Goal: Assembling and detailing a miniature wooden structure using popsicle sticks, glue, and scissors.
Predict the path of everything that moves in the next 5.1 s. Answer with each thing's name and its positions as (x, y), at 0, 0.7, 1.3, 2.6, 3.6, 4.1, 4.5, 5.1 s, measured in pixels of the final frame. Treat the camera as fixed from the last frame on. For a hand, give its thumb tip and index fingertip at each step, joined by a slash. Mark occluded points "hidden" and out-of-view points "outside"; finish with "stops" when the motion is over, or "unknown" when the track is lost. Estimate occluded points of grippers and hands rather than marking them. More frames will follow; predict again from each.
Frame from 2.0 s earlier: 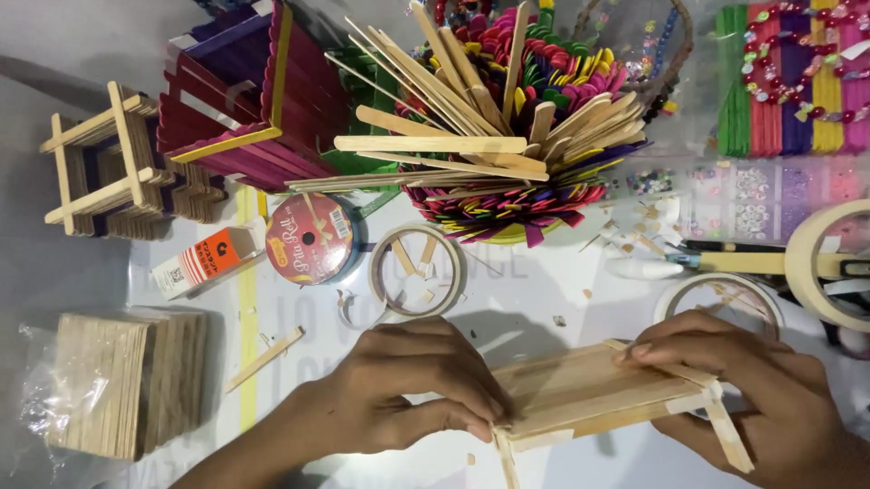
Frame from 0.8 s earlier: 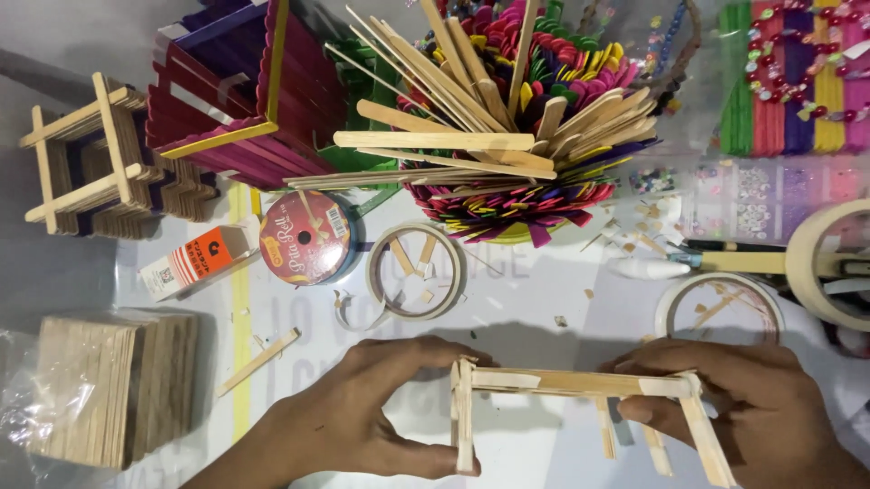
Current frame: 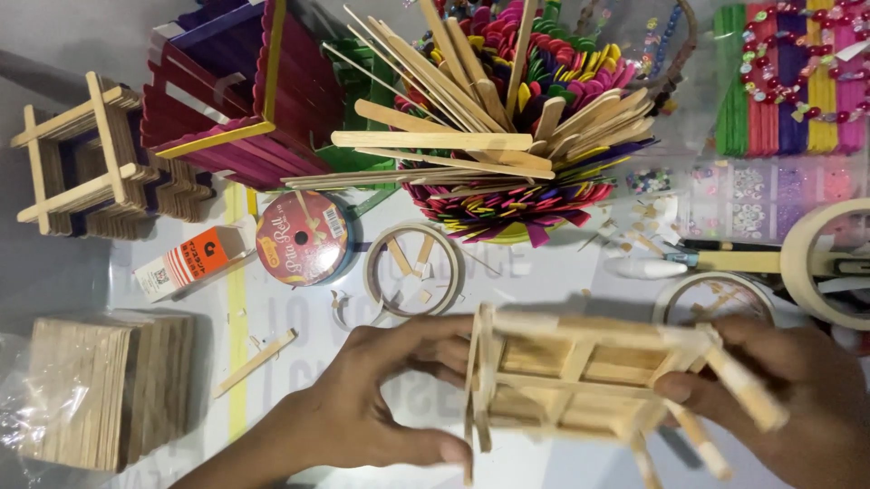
miniature popsicle-stick table: (587, 378) (615, 419) (537, 363) (550, 417) (515, 406) (498, 382) (515, 370) (550, 426)
left hand: (459, 458)/(479, 321) (482, 467)/(497, 407) (447, 355)/(461, 347) (478, 411)/(387, 382) (460, 358)/(473, 307) (469, 329)/(475, 312) (469, 338)/(448, 297) (664, 266)/(627, 167)
right hand: (666, 386)/(675, 354) (701, 444)/(713, 379) (650, 401)/(618, 395) (827, 385)/(853, 416) (629, 487)/(622, 464) (724, 392)/(701, 331) (607, 142)/(601, 96) outside

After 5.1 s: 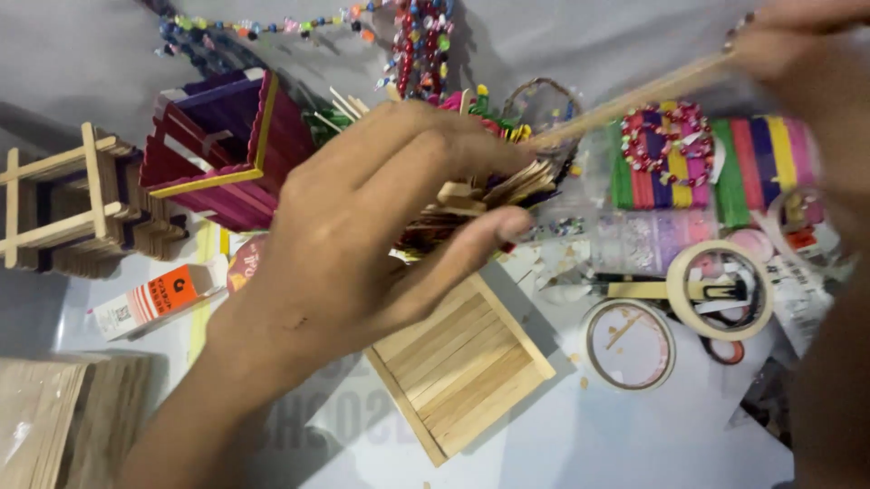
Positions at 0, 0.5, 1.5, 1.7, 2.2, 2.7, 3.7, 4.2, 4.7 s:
black-handled scissors: (714, 337) (714, 337) (703, 326) (704, 324) (735, 366) (784, 353) (733, 332) (677, 353) (656, 355)
plain wooden popsicle stick: (632, 102) (615, 306) (578, 342) (583, 354) (572, 339) (612, 326) (647, 281) (651, 283) (636, 293)
left hand: (535, 234)/(512, 178) (584, 331)/(592, 315) (562, 347)/(564, 344) (573, 360)/(561, 358) (562, 353)/(584, 334) (600, 340)/(620, 332) (647, 289)/(671, 292) (644, 284)/(670, 299) (626, 296)/(639, 324)
right hand: (795, 60)/(760, 36) (765, 288)/(742, 268) (739, 353)/(727, 338) (722, 351)/(723, 337) (792, 415)/(759, 357) (799, 451)/(783, 334) (675, 414)/(705, 354) (654, 419)/(660, 380) (629, 419)/(645, 392)

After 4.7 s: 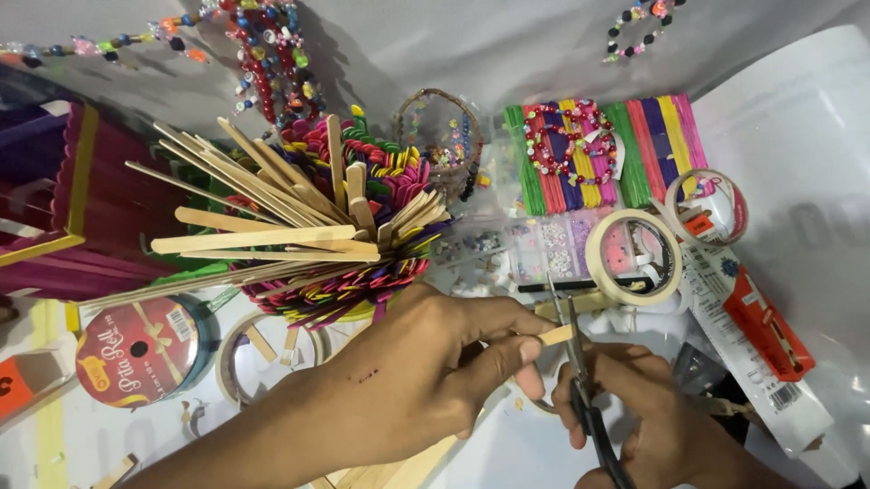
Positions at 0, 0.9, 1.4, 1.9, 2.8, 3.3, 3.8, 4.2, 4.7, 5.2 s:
black-handled scissors: (580, 380) (576, 377) (576, 374) (579, 373) (750, 362) (624, 388) (590, 386) (585, 382) (589, 386) (597, 399)
plain wooden popsicle stick: (544, 340) (544, 338) (544, 338) (545, 341) (585, 369) (561, 358) (560, 345) (557, 345) (564, 349) (576, 366)
left hand: (533, 346)/(551, 374) (534, 340)/(564, 373) (533, 340)/(567, 366) (530, 350)/(568, 363) (525, 403)/(519, 372) (543, 374)/(561, 355) (536, 360)/(579, 328) (530, 360)/(572, 333) (536, 365)/(585, 338) (549, 379)/(584, 375)
right hand: (557, 468)/(572, 427) (578, 479)/(558, 412) (574, 477)/(559, 417) (545, 479)/(573, 416) (647, 371)/(677, 358) (570, 471)/(579, 407) (568, 478)/(567, 431) (565, 475)/(566, 429) (565, 478)/(566, 430) (580, 486)/(559, 415)

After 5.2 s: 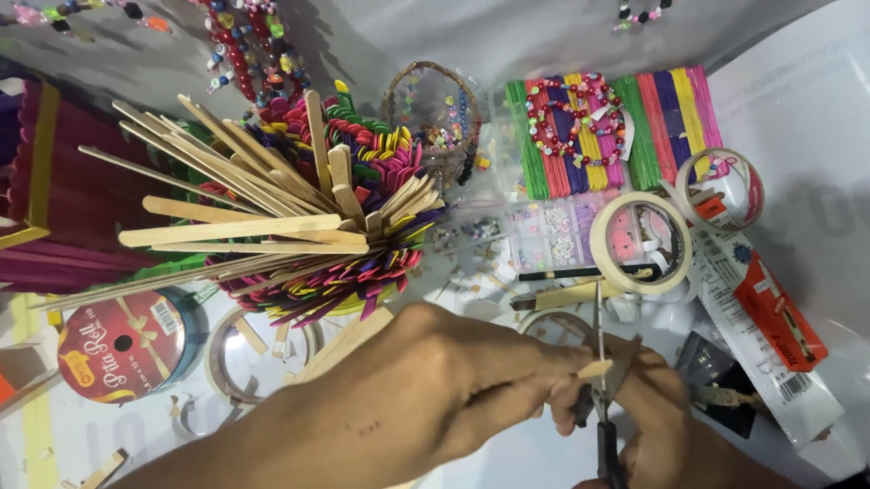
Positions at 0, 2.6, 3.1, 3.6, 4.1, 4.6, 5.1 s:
black-handled scissors: (604, 397) hidden (707, 351) (650, 374) (617, 373) (606, 378) (610, 369)
plain wooden popsicle stick: (585, 371) (564, 472) (548, 445) (534, 420) stops
plain wooden popsicle stick: hidden hidden (616, 399) (584, 338) (568, 337) (558, 333) (561, 325)
left hand: (555, 385)/(593, 378) (574, 458)/(531, 449) (560, 428)/(572, 405) (564, 349)/(622, 317) (555, 349)/(599, 340) (551, 338)/(599, 342) (546, 332)/(592, 348)

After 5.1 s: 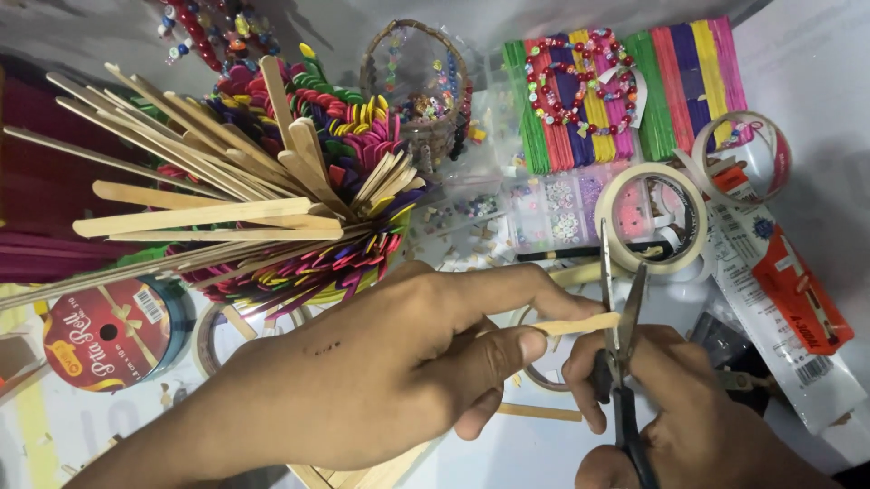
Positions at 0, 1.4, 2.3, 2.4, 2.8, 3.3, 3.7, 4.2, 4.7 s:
miniature popsicle-stick table: (360, 469) (360, 469) (360, 469) (360, 469) (360, 469) (360, 469) (360, 469) (360, 469) (390, 461)
black-handled scissors: (618, 364) (792, 388) (623, 379) (619, 377) (611, 371) (613, 378) (713, 337) (702, 310) (634, 315)
plain wooden popsicle stick: (560, 327) (585, 364) (598, 332) (597, 334) (589, 330) (601, 348) (618, 370) outside (594, 400)
left hand: (543, 337)/(596, 352) (545, 376)/(535, 373) (570, 351)/(616, 306) (567, 357)/(614, 304) (557, 353)/(597, 310) (557, 372)/(607, 334) (591, 393)/(626, 346) outside/(496, 484) (451, 436)/(468, 389)
right hand: (578, 462)/(580, 389) (665, 364)/(739, 352) outside/(586, 413) outside/(589, 410) (556, 481)/(591, 416) outside/(575, 397) (611, 417)/(626, 373) (712, 355)/(731, 278) (616, 426)/(600, 398)

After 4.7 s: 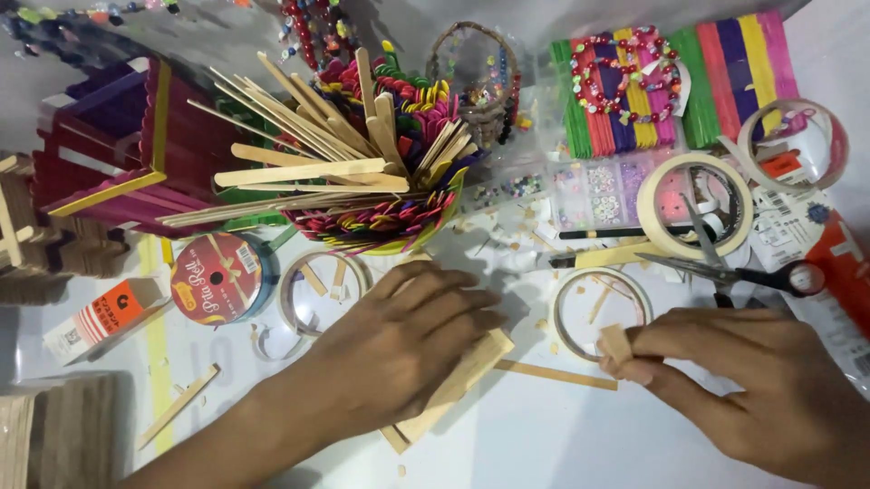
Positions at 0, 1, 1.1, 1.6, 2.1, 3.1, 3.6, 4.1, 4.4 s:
miniature popsicle-stick table: (432, 364) (454, 357) (441, 362) (409, 352) (385, 351) (410, 343) (423, 341) stops
plain wooden popsicle stick: (616, 345) (555, 379) (546, 381) (432, 406) (409, 393) (432, 377) (435, 371) (441, 368) (446, 370)
left hand: (483, 347)/(499, 316) (365, 419)/(368, 398) (359, 425)/(364, 409) (368, 408)/(333, 389) (374, 402)/(342, 388) (368, 405)/(360, 394) (360, 397)/(353, 396) (361, 389)/(353, 385) (367, 392)/(352, 382)
right hand: (635, 367)/(621, 343) (601, 406)/(552, 351) (581, 408)/(554, 356) (474, 398)/(462, 394) (446, 413)/(418, 379) (509, 403)/(488, 371) (534, 373)/(506, 356) (544, 383)/(516, 336) (551, 373)/(523, 354)

